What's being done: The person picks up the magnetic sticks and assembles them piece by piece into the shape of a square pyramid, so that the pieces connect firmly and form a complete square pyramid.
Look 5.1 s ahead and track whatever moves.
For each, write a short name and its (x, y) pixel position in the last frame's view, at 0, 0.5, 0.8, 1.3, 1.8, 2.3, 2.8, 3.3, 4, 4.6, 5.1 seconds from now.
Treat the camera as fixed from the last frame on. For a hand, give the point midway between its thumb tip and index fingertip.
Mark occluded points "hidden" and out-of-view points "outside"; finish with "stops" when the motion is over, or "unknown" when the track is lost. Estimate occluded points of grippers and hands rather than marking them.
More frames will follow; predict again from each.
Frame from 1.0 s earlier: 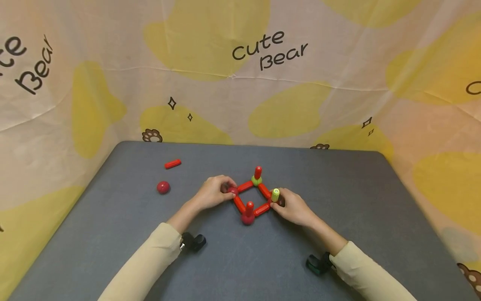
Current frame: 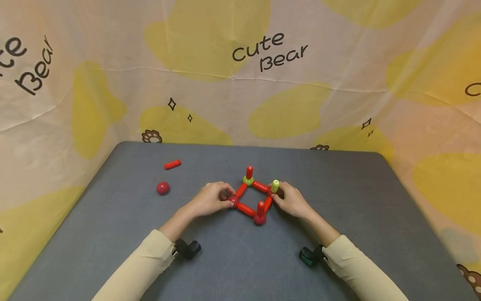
red magnetic stick: (172, 165) (172, 165) (172, 165) (172, 165) (174, 165) (173, 164) (174, 163) (181, 156) (206, 163) (226, 181) (232, 192)
left hand: (231, 200) (213, 174) (201, 159) (183, 149) (173, 156) (169, 164) (169, 163) (178, 155) (203, 164) (225, 183) (231, 193)

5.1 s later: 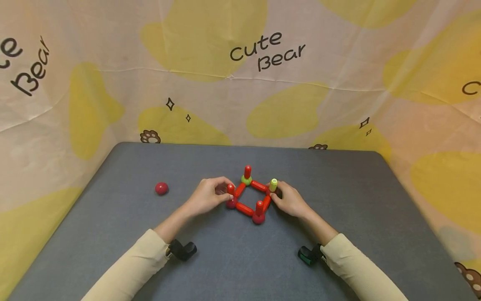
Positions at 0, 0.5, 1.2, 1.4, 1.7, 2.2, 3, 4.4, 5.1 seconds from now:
red magnetic stick: (231, 192) (232, 194) (234, 197) (235, 199) (238, 199) (238, 200) (239, 199) (244, 196) (244, 195)
left hand: (230, 193) (232, 196) (232, 204) (234, 206) (235, 209) (235, 206) (238, 201) (243, 194) (232, 179)
right hand: (266, 192) (266, 192) (266, 187) (265, 185) (264, 182) (268, 181) (265, 203) (257, 196) (270, 182)

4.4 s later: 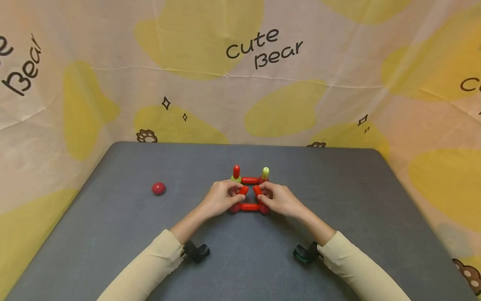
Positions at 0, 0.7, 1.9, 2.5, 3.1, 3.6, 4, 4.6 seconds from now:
left hand: (241, 194) (230, 178) (239, 176) (242, 180) stops
right hand: (255, 195) (268, 181) (259, 176) (254, 181) (254, 181) (258, 178) (265, 178) (262, 183)

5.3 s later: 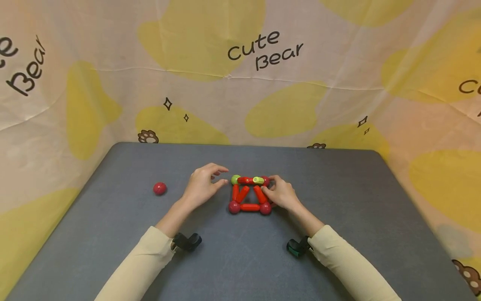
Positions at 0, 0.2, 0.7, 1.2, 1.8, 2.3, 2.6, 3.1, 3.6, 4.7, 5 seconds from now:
red magnetic ball: (159, 188) (159, 188) (159, 188) (159, 188) (159, 188) (164, 186) (177, 182) (204, 176) (230, 176) (252, 181) (252, 181)
left hand: (224, 176) (209, 173) (174, 171) (162, 182) (160, 187) (166, 186) (178, 183) (204, 177) (229, 177) (250, 181) (250, 182)

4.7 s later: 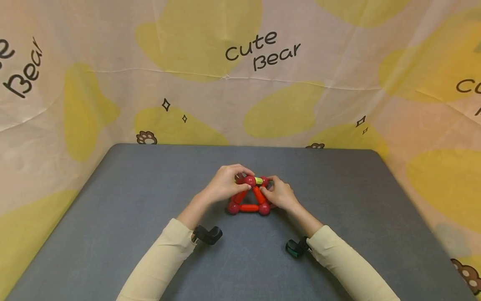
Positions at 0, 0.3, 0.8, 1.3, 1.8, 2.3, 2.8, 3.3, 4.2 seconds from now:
left hand: (249, 182) (249, 183) (249, 183) (249, 183) (248, 182) (248, 183) (246, 182) (228, 194) (230, 194)
right hand: (261, 185) (261, 185) (261, 185) (261, 181) (253, 182) (252, 183) (253, 183) (261, 194) (262, 195)

